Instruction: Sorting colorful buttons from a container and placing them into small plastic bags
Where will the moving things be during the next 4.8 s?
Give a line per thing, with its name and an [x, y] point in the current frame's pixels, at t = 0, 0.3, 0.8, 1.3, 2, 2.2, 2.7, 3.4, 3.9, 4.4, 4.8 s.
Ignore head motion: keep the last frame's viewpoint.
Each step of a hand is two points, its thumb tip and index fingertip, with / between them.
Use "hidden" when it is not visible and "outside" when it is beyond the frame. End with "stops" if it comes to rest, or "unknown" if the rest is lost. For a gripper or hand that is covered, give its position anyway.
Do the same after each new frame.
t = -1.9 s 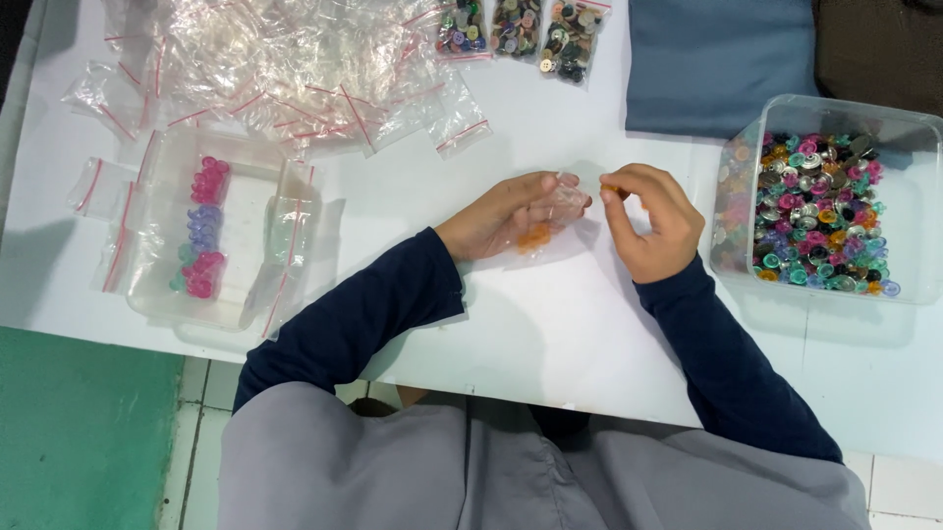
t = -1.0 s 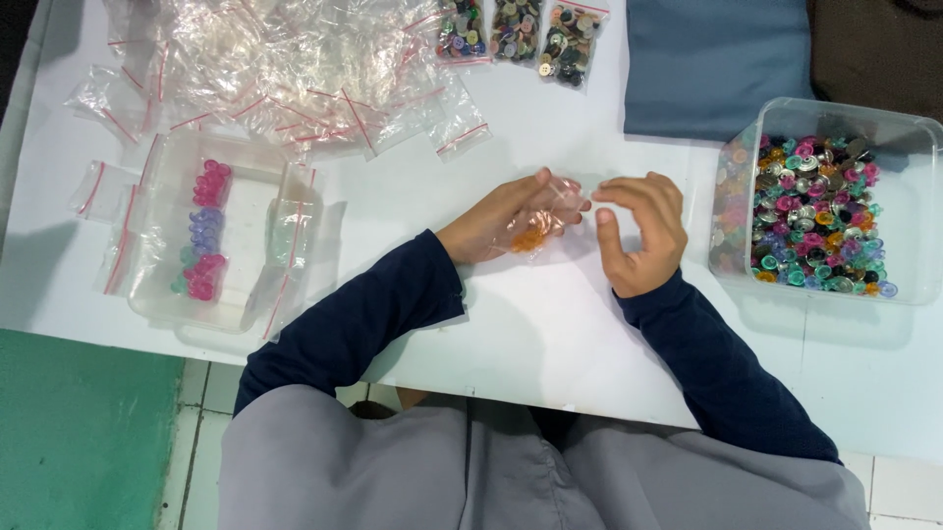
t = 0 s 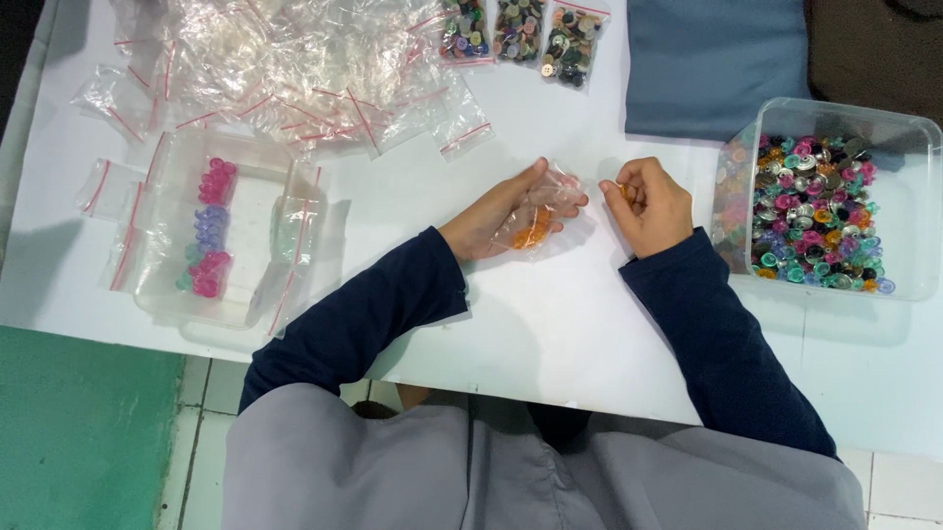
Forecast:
small clear zip bag with orange buttons: [539, 211] [550, 229] [552, 234] [548, 227] [530, 192] [530, 193] [541, 206] [550, 192] [591, 170] [583, 147] [584, 153]
translucent orange button: [625, 191] [613, 196] [589, 205] [575, 90] [572, 128] [572, 138] [570, 162] hidden hidden hidden hidden
left hand: [542, 159]/[580, 188] [570, 203]/[590, 206] [571, 211]/[592, 221] [563, 194]/[591, 214] [506, 135]/[552, 152] [511, 138]/[553, 157] [547, 152]/[567, 180] [519, 147]/[564, 147] [561, 180]/[565, 180] [562, 190]/[560, 170] [567, 197]/[567, 176]
right hand: [605, 182]/[624, 182] [591, 198]/[610, 198] [584, 211]/[601, 210] [610, 209]/[592, 190] [569, 118]/[568, 79] [570, 115]/[561, 105] [587, 158]/[580, 155] [551, 192]/[554, 183] [605, 170]/[598, 166] [590, 182]/[583, 172] [566, 203]/[571, 176]

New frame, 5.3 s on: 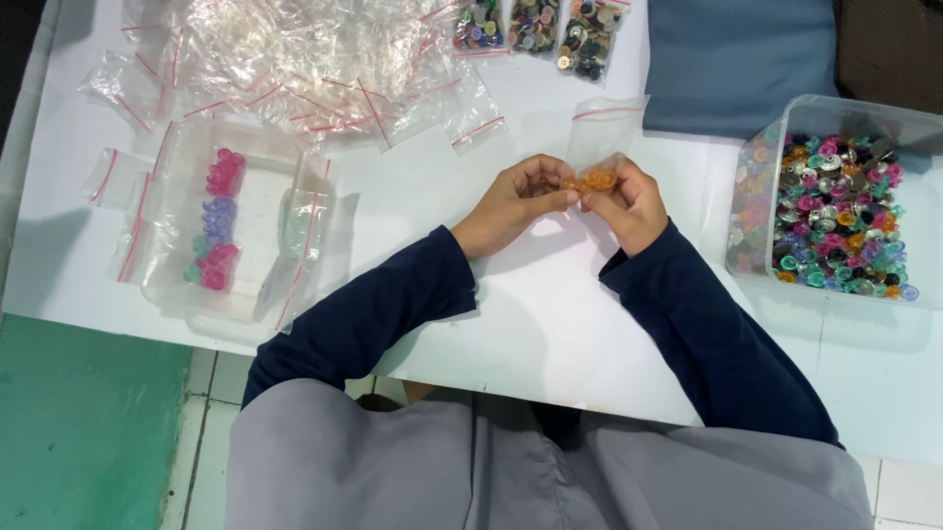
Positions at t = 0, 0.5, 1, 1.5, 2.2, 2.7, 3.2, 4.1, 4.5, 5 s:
small clear zip bag with orange buttons: [601, 149] [596, 154] [588, 169] [599, 167] [615, 156] [619, 158] [617, 158] [613, 159] [611, 160] [590, 163]
left hand: [579, 200]/[578, 178] [574, 202]/[575, 177] [570, 216]/[566, 196] [577, 211]/[575, 183] [582, 200]/[577, 173] [575, 186]/[573, 183] [571, 186]/[575, 184] [567, 185]/[574, 186] [566, 185]/[574, 185] [579, 199]/[580, 185]
right hand: [584, 196]/[587, 179] [581, 197]/[584, 179] [573, 200]/[571, 191] [580, 187]/[577, 184] [592, 176]/[587, 180] [589, 185]/[592, 176] [590, 183]/[593, 177] [589, 189]/[596, 170] [589, 193]/[596, 167] [579, 194]/[585, 176]

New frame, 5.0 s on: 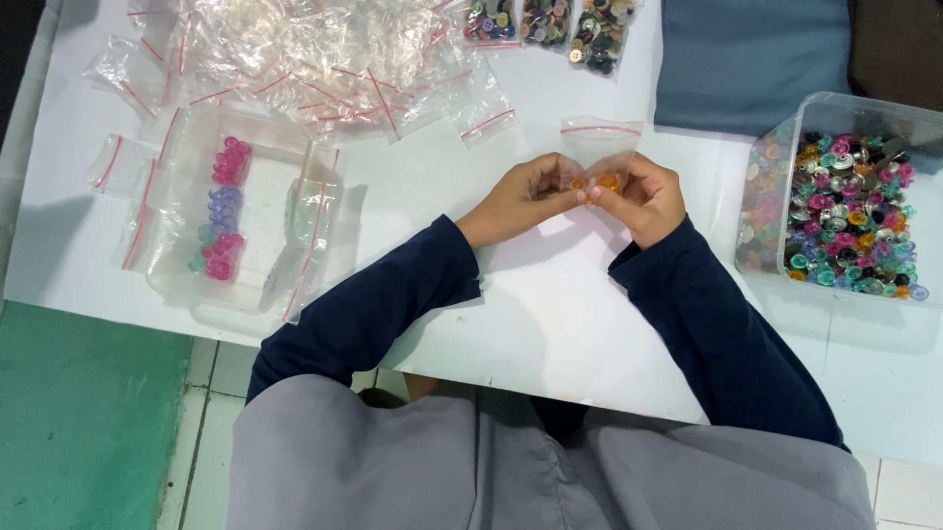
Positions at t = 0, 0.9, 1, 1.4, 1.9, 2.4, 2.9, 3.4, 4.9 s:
small clear zip bag with orange buttons: [598, 159] [587, 158] [586, 166] [581, 169] [583, 166] [587, 162] [598, 159] [591, 157] [604, 178]
right hand: [586, 190]/[592, 172] [597, 177]/[594, 164] [600, 175]/[596, 168] [595, 179]/[595, 171] [600, 180]/[598, 168] [592, 183]/[591, 177] [600, 178]/[599, 173] [585, 202]/[593, 173] [595, 199]/[604, 169]

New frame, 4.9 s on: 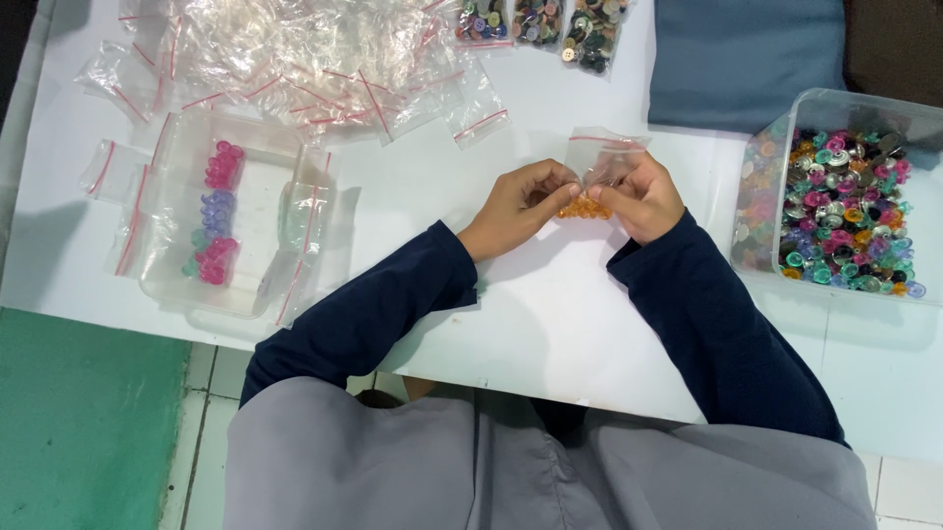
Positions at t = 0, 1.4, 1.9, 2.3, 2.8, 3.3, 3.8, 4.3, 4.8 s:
small clear zip bag with orange buttons: [598, 175] [584, 153] [584, 156] [561, 184] [560, 205] [566, 206] [566, 210] [569, 220] [568, 205]
left hand: [578, 190]/[579, 189] [557, 168]/[551, 179] [561, 170]/[554, 177] [551, 155]/[556, 156] [561, 168]/[560, 173] [563, 169]/[559, 176] [566, 169]/[561, 182] [575, 177]/[570, 192] [560, 162]/[555, 180]
right hand: [589, 196]/[598, 167] [584, 180]/[594, 154] [587, 182]/[595, 154] [572, 206]/[569, 182] [588, 172]/[569, 190] [593, 168]/[574, 189] [590, 170]/[575, 192] [583, 182]/[576, 199] [602, 160]/[578, 186]

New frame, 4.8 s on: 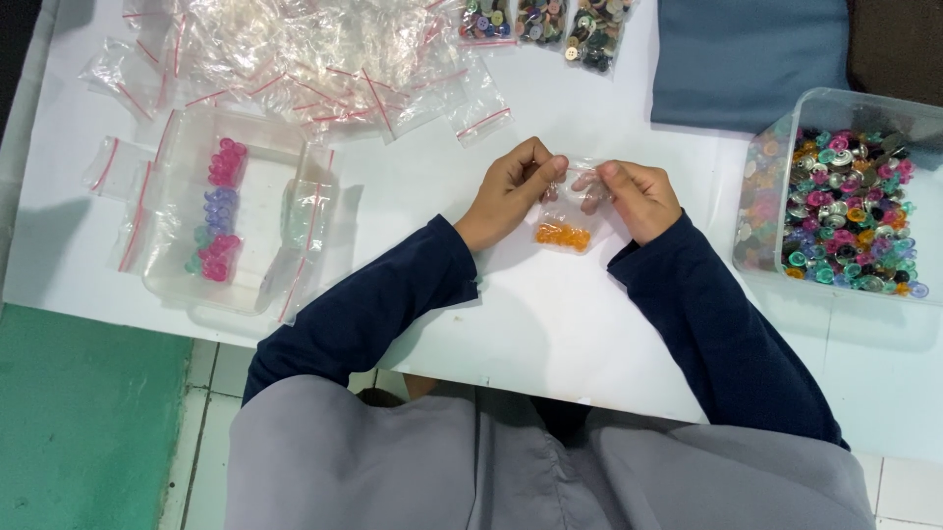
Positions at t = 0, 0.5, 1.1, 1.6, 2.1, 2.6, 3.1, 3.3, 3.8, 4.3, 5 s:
small clear zip bag with orange buttons: [570, 205] [553, 181] [438, 232] [189, 192] [214, 170] [221, 176] [226, 169] [230, 165] [234, 163] [243, 159] [243, 159]
left hand: [562, 162]/[557, 179] [502, 151]/[540, 161] [423, 288]/[404, 270] [136, 229]/[122, 246] [169, 198]/[158, 207] [161, 195]/[151, 212] [141, 190]/[147, 179] [207, 189]/[138, 167] [215, 187]/[159, 177] [212, 242]/[148, 219] [464, 260]/[461, 251]
right hand: [604, 160]/[580, 186] [550, 218]/[563, 207] [443, 255]/[442, 226] [216, 199]/[208, 188] [232, 164]/[216, 135] [265, 194]/[253, 194] [268, 203]/[243, 180] [272, 208]/[248, 180] [274, 208]/[252, 174] [244, 225]/[227, 216] [475, 266]/[468, 245]

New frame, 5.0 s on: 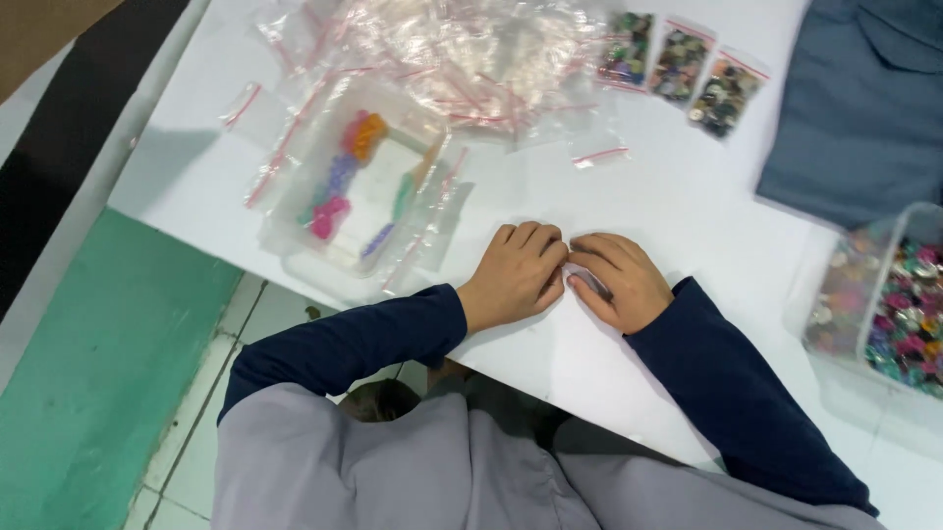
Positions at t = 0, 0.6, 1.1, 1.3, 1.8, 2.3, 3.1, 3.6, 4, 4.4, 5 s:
left hand: [556, 271]/[556, 261] [800, 295]/[815, 277] [853, 306]/outside [862, 300]/[928, 241] [839, 299]/[912, 256] [918, 266]/outside [905, 358]/outside [849, 324]/[893, 265] [902, 282]/[941, 262] [923, 279]/outside [917, 286]/outside
right hand: [567, 279]/[565, 257] [858, 307]/[863, 302] [883, 286]/[942, 254] [869, 305]/[937, 249] [882, 302]/[926, 266] outside outside outside outside/[941, 281] outside outside

